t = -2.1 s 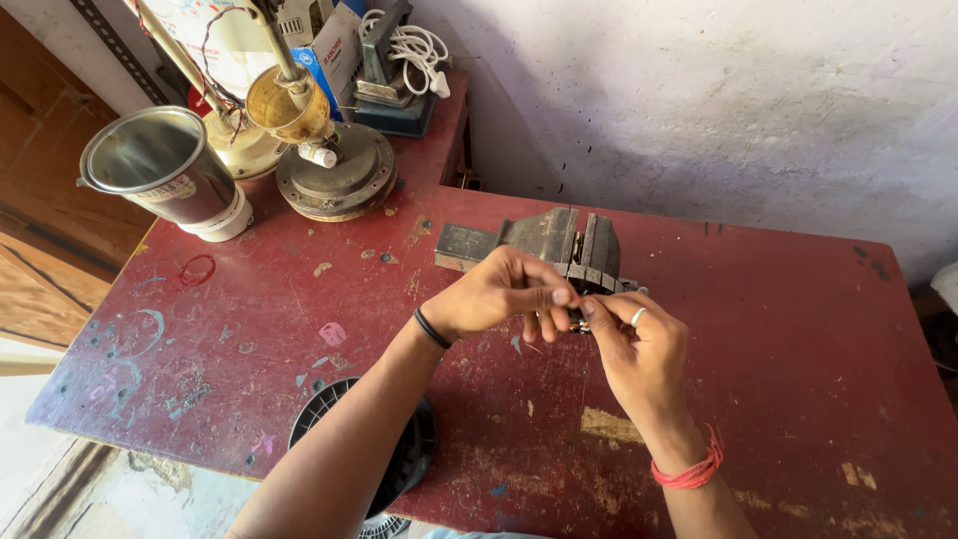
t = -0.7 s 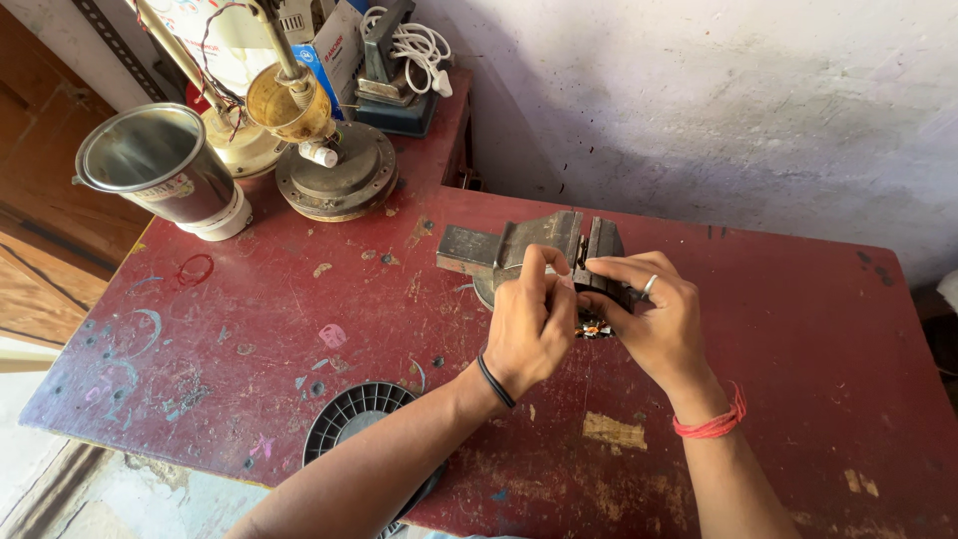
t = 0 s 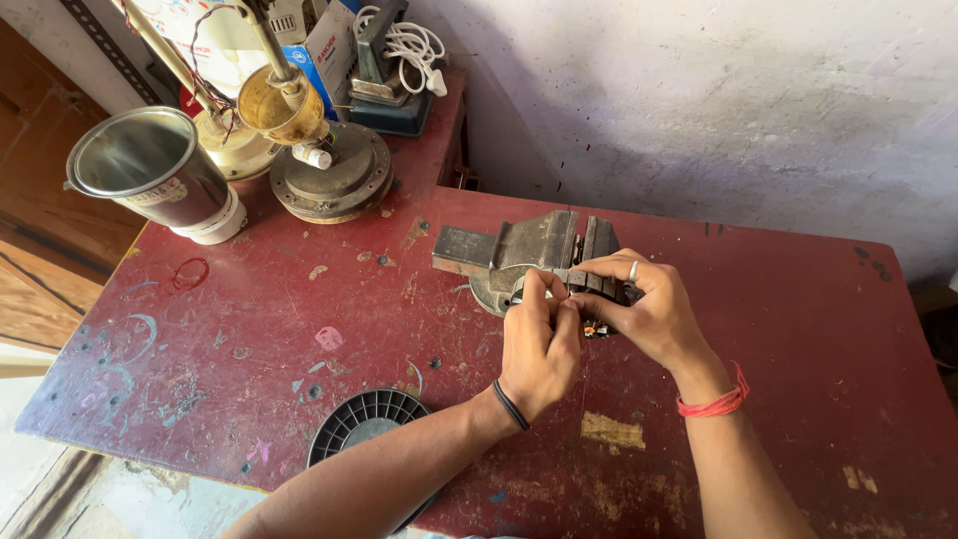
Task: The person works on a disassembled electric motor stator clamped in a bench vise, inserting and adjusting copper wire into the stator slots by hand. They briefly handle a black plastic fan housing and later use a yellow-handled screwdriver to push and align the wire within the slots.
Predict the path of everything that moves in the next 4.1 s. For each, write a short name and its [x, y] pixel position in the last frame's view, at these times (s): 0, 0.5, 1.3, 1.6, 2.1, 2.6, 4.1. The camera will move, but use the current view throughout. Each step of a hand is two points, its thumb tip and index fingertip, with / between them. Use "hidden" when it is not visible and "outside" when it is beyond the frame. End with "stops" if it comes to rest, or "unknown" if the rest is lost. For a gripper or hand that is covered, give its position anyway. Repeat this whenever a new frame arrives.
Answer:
thin copper wire: [570, 298] [572, 301] [562, 324] [537, 328] [539, 348] [538, 362] [579, 309]
left hand: [565, 298]/[557, 294] [562, 302]/[550, 298] [556, 286]/[578, 263] [555, 281]/[580, 261] [555, 295]/[581, 265] [576, 311]/[582, 257] [573, 308]/[572, 266]
right hand: [575, 300]/[577, 269] [575, 310]/[577, 282] [568, 331]/[571, 330] [539, 339]/[535, 335] [545, 369]/[532, 368] [540, 383]/[528, 386] [584, 308]/[605, 261]

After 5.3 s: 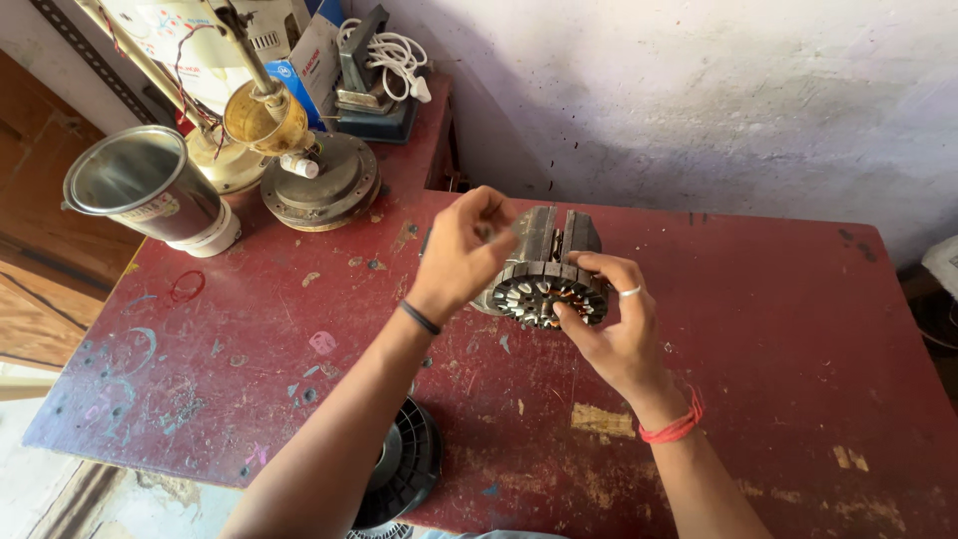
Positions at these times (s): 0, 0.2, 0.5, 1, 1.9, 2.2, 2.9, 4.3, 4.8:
thin copper wire: [533, 255] [510, 260] [534, 323] [553, 325] [555, 289] [552, 290] [549, 303] [546, 340] [549, 346]
left hand: [508, 239]/[506, 229] [492, 267]/[480, 283] [525, 340]/[524, 358] [536, 355]/[546, 384] [540, 284]/[558, 319] [548, 292]/[560, 327] [546, 308]/[558, 346] [529, 355]/[549, 372] [525, 377]/[552, 387]
right hand: [556, 304]/[581, 262] [554, 311]/[565, 279] [549, 309]/[549, 282] [561, 303]/[562, 291] [571, 279]/[580, 260] [561, 282]/[576, 250] [558, 289]/[563, 262] [554, 302]/[564, 270] [561, 294]/[566, 274]

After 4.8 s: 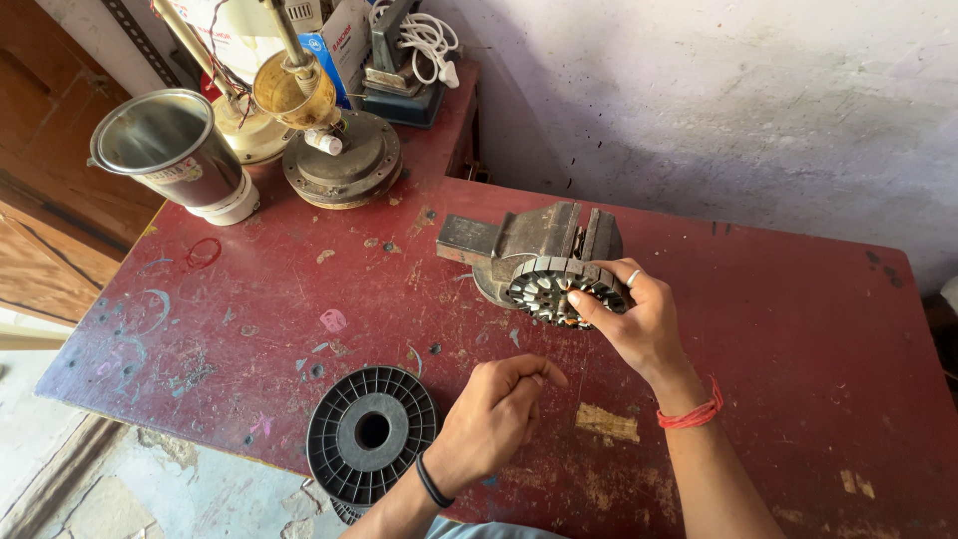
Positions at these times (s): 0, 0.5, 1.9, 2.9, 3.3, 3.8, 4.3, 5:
thin copper wire: [560, 347] [563, 353] [557, 301] [570, 294] [569, 299] [564, 326] [561, 337] [570, 351]
left hand: [534, 377]/[561, 389] [536, 394]/[558, 405] [544, 299]/[562, 342] [557, 286]/[577, 322] [563, 302]/[581, 336] [555, 331]/[571, 363] [554, 357]/[564, 391] [554, 355]/[519, 330]
right hand: [575, 296]/[580, 276] [574, 293]/[583, 273] [576, 306]/[589, 283] [587, 284]/[588, 246] [577, 294]/[576, 254] [573, 306]/[576, 265] [570, 298]/[579, 269] [577, 295]/[584, 271]

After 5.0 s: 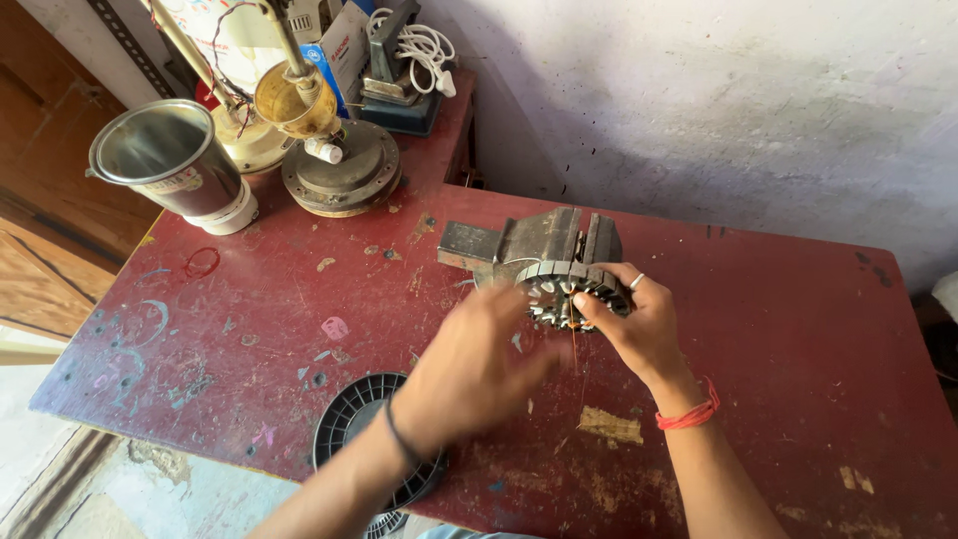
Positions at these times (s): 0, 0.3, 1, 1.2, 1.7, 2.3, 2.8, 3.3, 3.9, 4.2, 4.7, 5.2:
thin copper wire: [573, 352] [582, 354] [577, 349] [570, 360] [570, 371] [576, 376] [577, 380] [579, 382] [587, 380] [583, 381] stops
left hand: [560, 355]/[525, 331] [561, 295]/[588, 245] [562, 313]/[578, 273] [569, 313]/[575, 269] [568, 303]/[565, 245] [566, 303]/[564, 246] [558, 305]/[560, 238] [564, 301]/[562, 245] [565, 303]/[560, 245] [558, 302]/[552, 244] stops
right hand: [579, 297]/[585, 273] [583, 301]/[589, 281] [592, 315]/[589, 292] [698, 299]/[650, 273] [679, 263]/[665, 274] [658, 258]/[648, 269] [658, 255]/[648, 270] [660, 255]/[651, 270] [656, 255]/[647, 270] [655, 256]/[647, 271] [578, 307]/[585, 253] [566, 301]/[576, 279]

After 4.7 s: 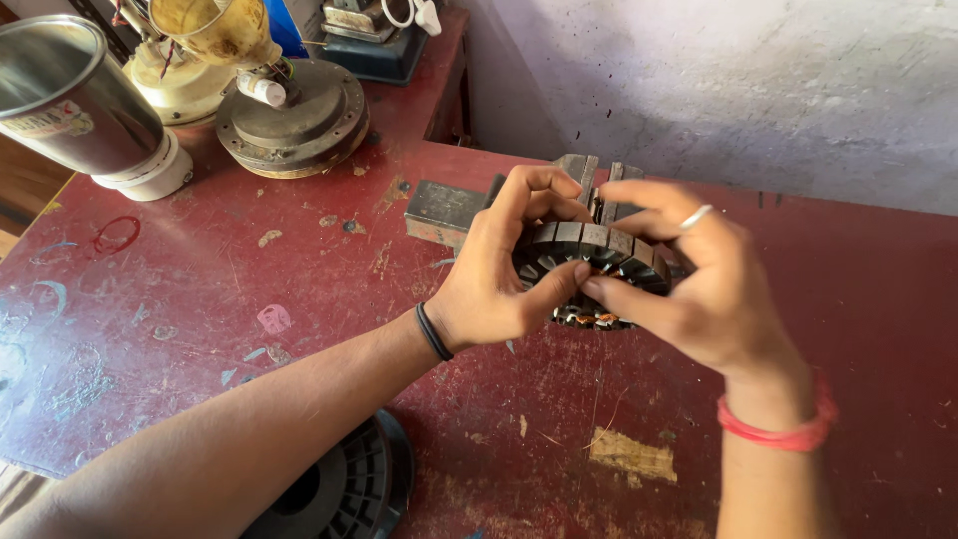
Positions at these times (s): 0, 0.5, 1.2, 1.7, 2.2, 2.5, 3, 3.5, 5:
thin copper wire: [614, 401] [610, 401] [612, 401] [610, 403] [604, 421] [593, 421] [606, 405] [615, 401] [618, 406]
left hand: [576, 269]/[568, 189] [576, 274]/[575, 188] [576, 270]/[575, 189] [575, 269]/[580, 190] [573, 260]/[577, 187] [574, 263]/[577, 188] [576, 270]/[583, 193] [585, 275]/[591, 190] [573, 274]/[582, 187]
right hand: [608, 286]/[619, 208] [589, 279]/[603, 249] [603, 280]/[602, 255] [600, 279]/[602, 254] [588, 266]/[596, 228] [582, 271]/[592, 232] [597, 273]/[603, 244] [704, 252]/[692, 214] [614, 287]/[610, 258]

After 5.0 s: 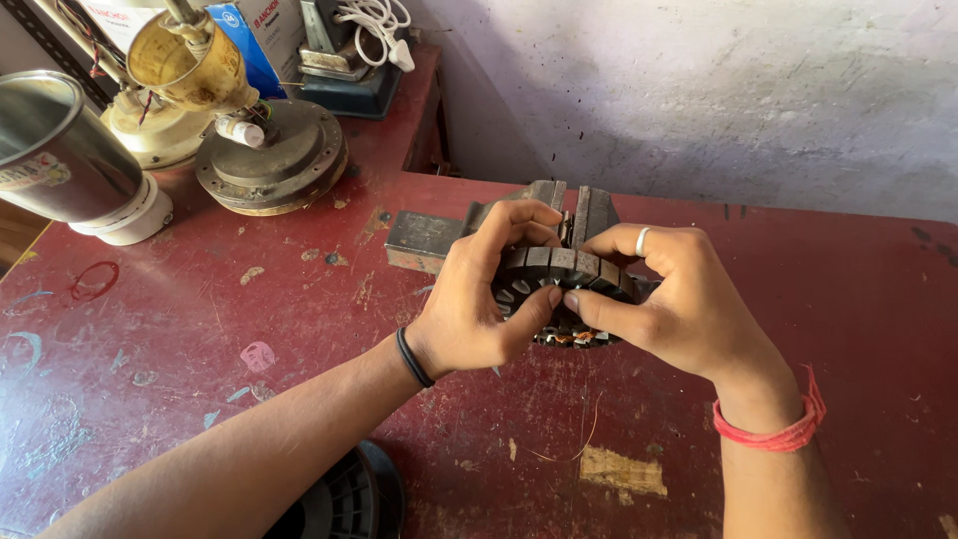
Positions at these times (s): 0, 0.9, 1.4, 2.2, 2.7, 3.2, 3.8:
yellow-handled screwdriver: hidden [751, 457] [471, 401] [479, 392] outside [821, 345] [747, 419]
thin copper wire: [594, 422] [573, 440] hidden hidden [572, 415] stops
left hand: [545, 296]/[548, 214] [548, 295]/[551, 214] [546, 293]/[553, 215] [544, 291]/[547, 230] [555, 278]/[548, 235] [553, 296]/[552, 246] [544, 307]/[553, 260]
right hand: [585, 306]/[581, 279] [637, 451]/[685, 416] [578, 438]/[577, 405] [493, 408]/[489, 376] [656, 514]/[669, 499] [749, 274]/[770, 248] [649, 356]/[652, 348]

